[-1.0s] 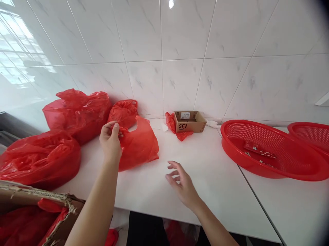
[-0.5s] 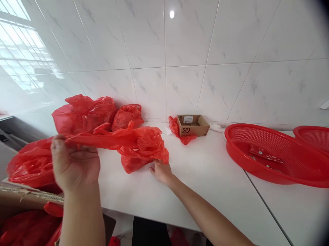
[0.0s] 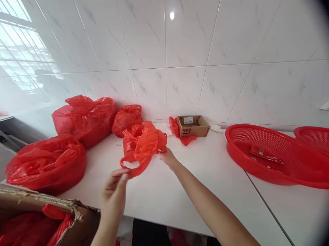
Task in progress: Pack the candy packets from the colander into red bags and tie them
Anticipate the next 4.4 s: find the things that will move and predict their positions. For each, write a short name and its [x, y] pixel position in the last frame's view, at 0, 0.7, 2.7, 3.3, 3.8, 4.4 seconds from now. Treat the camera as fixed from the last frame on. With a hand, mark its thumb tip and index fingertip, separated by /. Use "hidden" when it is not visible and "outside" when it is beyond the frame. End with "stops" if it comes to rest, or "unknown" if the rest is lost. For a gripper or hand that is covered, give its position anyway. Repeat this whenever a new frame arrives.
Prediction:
red plastic bag: [147, 145] [183, 167] [202, 173] [187, 161] [200, 184] [205, 175]
left hand: [126, 176]/[125, 174] [155, 195]/[156, 197] [145, 135]/[140, 132] [179, 165]/[182, 161] [191, 194]/[188, 169] [190, 189]/[188, 169]

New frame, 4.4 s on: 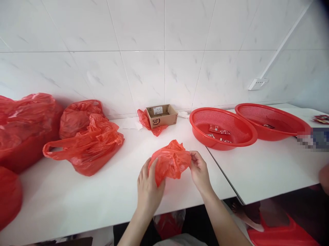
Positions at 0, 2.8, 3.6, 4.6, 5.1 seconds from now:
red plastic bag: [171, 162] [171, 188] [170, 185] hidden [169, 188]
red candy packets: [215, 128] [205, 144] [180, 182] hidden [191, 183]
red candy packets: [225, 135] [225, 135] [225, 135] [233, 155] [221, 145]
left hand: [160, 179]/[156, 160] [140, 169]/[131, 153] [157, 181]/[136, 157] unknown
right hand: [187, 156]/[186, 157] [210, 152]/[202, 145] [183, 179]/[169, 177] [226, 157]/[219, 148] [219, 147]/[215, 140]

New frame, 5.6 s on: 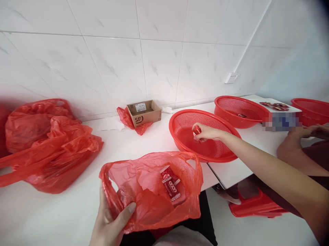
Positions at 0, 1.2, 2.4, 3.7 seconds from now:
red plastic bag: [152, 191] [146, 191] [147, 145] [137, 177]
red candy packets: [197, 132] [163, 176] hidden hidden
left hand: [140, 199]/[112, 171] [133, 196]/[105, 175] [95, 120]/[99, 123] [140, 118]/[144, 130]
right hand: [195, 139]/[192, 132] [189, 159]/[186, 155] [126, 100]/[120, 91] [151, 126]/[148, 123]

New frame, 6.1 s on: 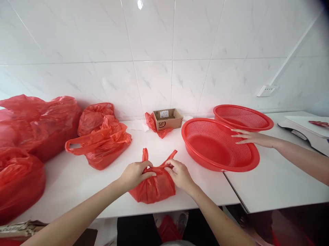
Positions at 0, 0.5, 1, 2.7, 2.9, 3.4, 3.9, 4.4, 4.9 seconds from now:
red plastic bag: [99, 138] [99, 138] [99, 138] [99, 138] [99, 138] [82, 103] [165, 159] [163, 160] [160, 157]
left hand: [156, 174]/[152, 171] [154, 180]/[156, 175] [140, 173]/[142, 173] [10, 162]/[13, 158] [97, 144]/[96, 137] [83, 107]/[91, 109] [173, 180]/[178, 176] [151, 165]/[153, 161] [147, 163]/[149, 153]
right hand: [166, 169]/[164, 169] [169, 174]/[166, 176] [177, 162]/[175, 166] [184, 173]/[184, 173] [185, 174]/[184, 173] [184, 172]/[183, 172] [175, 171]/[174, 165] [199, 158]/[198, 160] [163, 174]/[156, 169]

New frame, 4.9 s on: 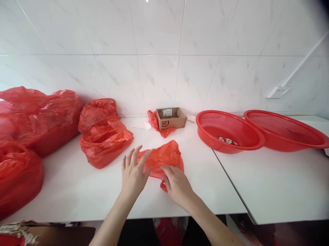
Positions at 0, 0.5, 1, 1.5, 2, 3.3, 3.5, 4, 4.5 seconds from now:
red plastic bag: [163, 159] [169, 163] [176, 166] [179, 187] [167, 191] [186, 188] [183, 184] [178, 183] [177, 181]
dark red candy packets: [225, 140] [225, 140] [225, 140] [225, 140] hidden [213, 135] [181, 177] [184, 179] [184, 179]
right hand: [166, 177]/[159, 171] [194, 162]/[191, 160] [194, 163]/[189, 161] [209, 173]/[194, 164] [207, 147]/[204, 140] [216, 136]/[213, 137] [188, 171]/[185, 172] [202, 140]/[198, 137] [205, 151]/[204, 151]

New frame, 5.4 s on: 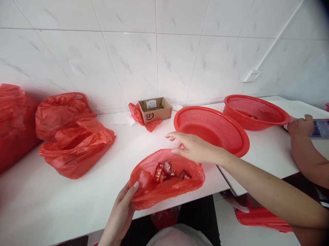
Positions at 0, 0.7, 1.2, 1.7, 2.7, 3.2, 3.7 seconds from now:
red plastic bag: [167, 179] [164, 179] [164, 180] [163, 182] [148, 174] [156, 151] [155, 135]
left hand: [140, 182]/[143, 175] [138, 183]/[139, 173] [132, 185]/[135, 175] [132, 195]/[136, 192] [57, 171]/[58, 169] [79, 121]/[87, 116] [97, 136]/[110, 133]
right hand: [174, 150]/[167, 138] [212, 151]/[208, 147] [189, 136]/[187, 137] [190, 151]/[189, 143] [206, 122]/[205, 131] [192, 69]/[183, 87] [170, 74]/[165, 90]

